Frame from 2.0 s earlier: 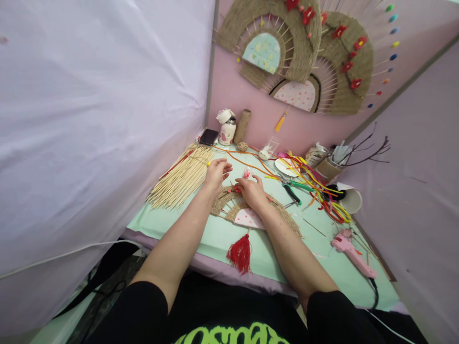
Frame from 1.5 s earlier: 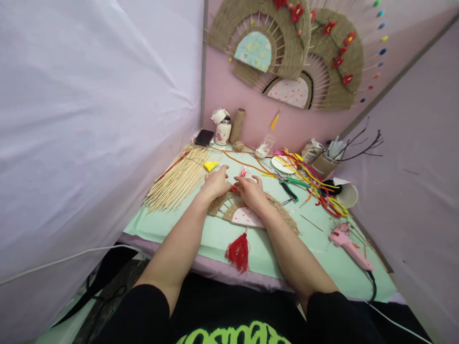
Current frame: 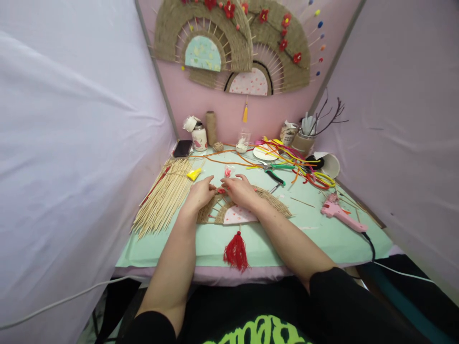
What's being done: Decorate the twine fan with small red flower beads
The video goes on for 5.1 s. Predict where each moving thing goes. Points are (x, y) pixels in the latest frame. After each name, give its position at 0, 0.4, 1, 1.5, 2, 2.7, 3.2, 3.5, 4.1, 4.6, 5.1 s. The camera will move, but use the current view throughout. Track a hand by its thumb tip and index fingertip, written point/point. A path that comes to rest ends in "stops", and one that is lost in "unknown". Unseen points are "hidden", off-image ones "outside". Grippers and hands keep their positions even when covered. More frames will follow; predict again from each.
small bag of yellow clay: (194, 175) (194, 175) (194, 173) (198, 169) (218, 176) (219, 176) (221, 177) (222, 179) (223, 179) (225, 178) (190, 176)
left hand: (214, 191)/(214, 175) (209, 189)/(209, 174) (193, 174)/(189, 167) (201, 173)/(196, 167) (223, 179)/(223, 169) (223, 179)/(224, 167) (225, 180)/(226, 171) (223, 181)/(227, 175) (224, 181)/(226, 175) (225, 180)/(227, 174) (216, 170)/(216, 171)
right hand: (229, 188)/(219, 182) (228, 189)/(219, 189) (239, 177)/(229, 171) (246, 169)/(238, 165) (231, 173)/(227, 171) (229, 176)/(232, 172) (233, 174)/(227, 173) (227, 179)/(225, 176) (229, 180)/(228, 180) (231, 179)/(234, 179) (229, 173)/(229, 174)

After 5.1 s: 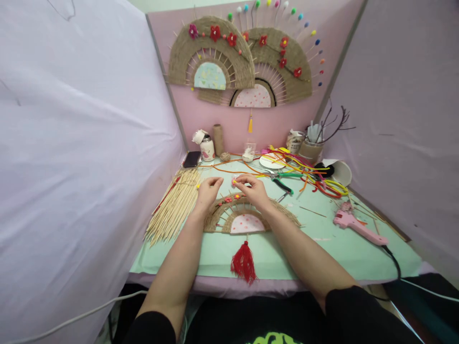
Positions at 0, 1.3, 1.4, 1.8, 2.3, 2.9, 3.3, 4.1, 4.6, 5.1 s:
tiny yellow clay bead: (234, 183) (218, 180) (218, 180) (224, 185) hidden hidden hidden hidden hidden (216, 193)
left hand: (223, 179)/(223, 180) (219, 175)/(219, 175) (221, 176)/(220, 173) (222, 181)/(225, 177) (215, 178)/(221, 171) (207, 175)/(222, 169) (198, 175)/(216, 170) (194, 175)/(213, 170) stops
right hand: (235, 182)/(236, 183) (239, 181)/(236, 181) (239, 181)/(236, 181) (236, 184)/(233, 184) (235, 186)/(231, 185) (219, 203)/(217, 187) (216, 209)/(213, 185) (215, 214)/(211, 186) (214, 215)/(210, 188) (216, 210)/(213, 184)

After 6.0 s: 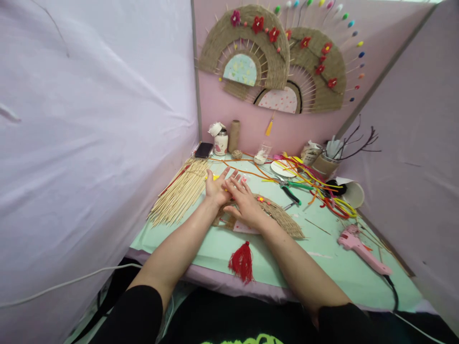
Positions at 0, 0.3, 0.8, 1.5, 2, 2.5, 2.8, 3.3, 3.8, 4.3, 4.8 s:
tiny yellow clay bead: (227, 188) (227, 188) (233, 192) (237, 197) stops
left hand: (208, 168)/(228, 165) (205, 168)/(224, 164) (211, 168)/(231, 168) (193, 163)/(211, 162) (195, 163)/(211, 162) (200, 163)/(212, 163) (201, 164)/(212, 163) (201, 163)/(212, 164) (203, 164)/(213, 164) (204, 163)/(213, 164) (224, 171)/(223, 170)
right hand: (223, 207)/(223, 181) (228, 200)/(225, 181) (236, 190)/(234, 180) (237, 193)/(231, 190) (241, 193)/(234, 188) (242, 203)/(234, 196) (240, 203)/(234, 198) (242, 202)/(235, 195) (243, 203)/(235, 188) (253, 191)/(251, 174) (310, 186)/(315, 175)

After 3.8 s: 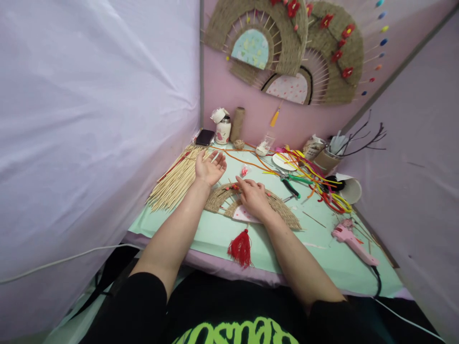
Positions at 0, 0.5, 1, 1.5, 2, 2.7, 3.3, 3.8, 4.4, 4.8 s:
twine fan with red tassel: (247, 204) (247, 204) (247, 204) (247, 204) (247, 204) (247, 204) (247, 204) (247, 204) (251, 199) (253, 194)
tiny yellow clay bead: (237, 186) (237, 186) (237, 186) (237, 186) (237, 186) (237, 186) (237, 186) (237, 186) (240, 183) (244, 176)
left hand: (205, 150)/(215, 151) (206, 150)/(215, 151) (226, 159)/(225, 159) (218, 165)/(215, 163) (218, 167)/(215, 165) (227, 169)/(219, 175) (220, 173)/(218, 177) (226, 176)/(225, 179) (229, 173)/(226, 176) (234, 169)/(231, 171)
right hand: (243, 193)/(236, 177) (255, 181)/(254, 164) (313, 180)/(318, 168) (306, 182)/(303, 174) (304, 183)/(299, 177) (295, 186)/(289, 184) (295, 189)/(298, 187) (297, 192)/(297, 194) (290, 195)/(288, 204) (289, 193)/(289, 202)

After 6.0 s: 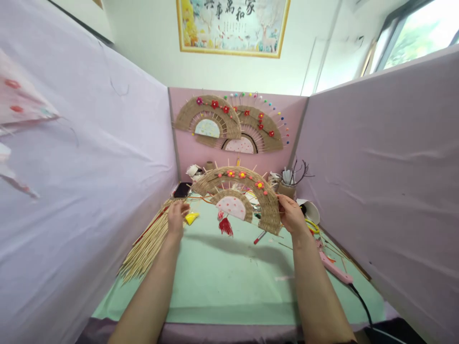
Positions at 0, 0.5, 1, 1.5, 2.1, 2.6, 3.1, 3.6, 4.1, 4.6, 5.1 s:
twine fan with red tassel: (233, 193) (224, 198) (229, 207) (230, 239) (230, 246) stops
small clear bag of pink-red clay: (223, 215) (223, 215) (223, 215) (223, 215) (223, 215) (223, 215) (226, 209) (226, 226) (228, 227) (228, 224) (228, 223)
tiny yellow clay bead: (231, 174) (218, 179) (222, 189) (226, 225) (227, 230) stops
left hand: (182, 201)/(185, 201) (214, 213)/(217, 213) (220, 222)/(220, 223) (221, 255)/(224, 256) (208, 234)/(205, 227) (232, 218)/(222, 207) (231, 211)/(227, 201) (226, 226)/(228, 221) (226, 228)/(230, 226) (227, 226)/(225, 221) (230, 227)/(226, 224)
right hand: (278, 195)/(272, 197) (265, 193)/(259, 195) (287, 194)/(280, 198) (287, 196)/(280, 200) (280, 196)/(275, 202) (267, 202)/(266, 205) (256, 208)/(254, 207) (237, 221)/(234, 221) (236, 224)/(235, 217) (239, 222)/(234, 224) (240, 223)/(234, 223)

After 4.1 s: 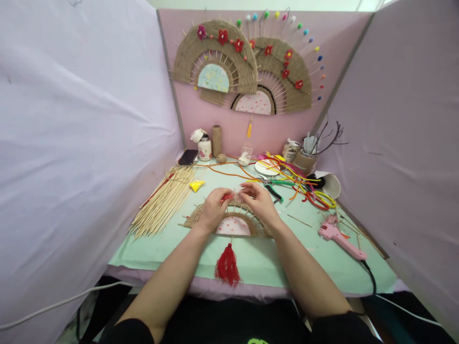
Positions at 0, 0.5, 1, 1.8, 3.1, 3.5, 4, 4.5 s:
small clear bag of pink-red clay: (231, 197) (231, 194) (232, 193) (234, 200) (227, 174) (224, 185) stops
tiny pink-red clay piece: hidden hidden hidden hidden (255, 180) (253, 184) (238, 192) (235, 195)
left hand: (229, 197)/(234, 195) (230, 196)/(229, 190) (234, 197)/(230, 193) (236, 196)/(235, 197) (228, 170)/(225, 171) (229, 176)/(225, 174) (240, 192)/(241, 193) (236, 195)/(235, 193)
right hand: (240, 193)/(240, 186) (244, 192)/(238, 194) (245, 193)/(238, 193) (236, 198)/(233, 191) (257, 180)/(262, 177) (256, 179)/(260, 177) (240, 193)/(240, 185) (239, 193)/(233, 185)

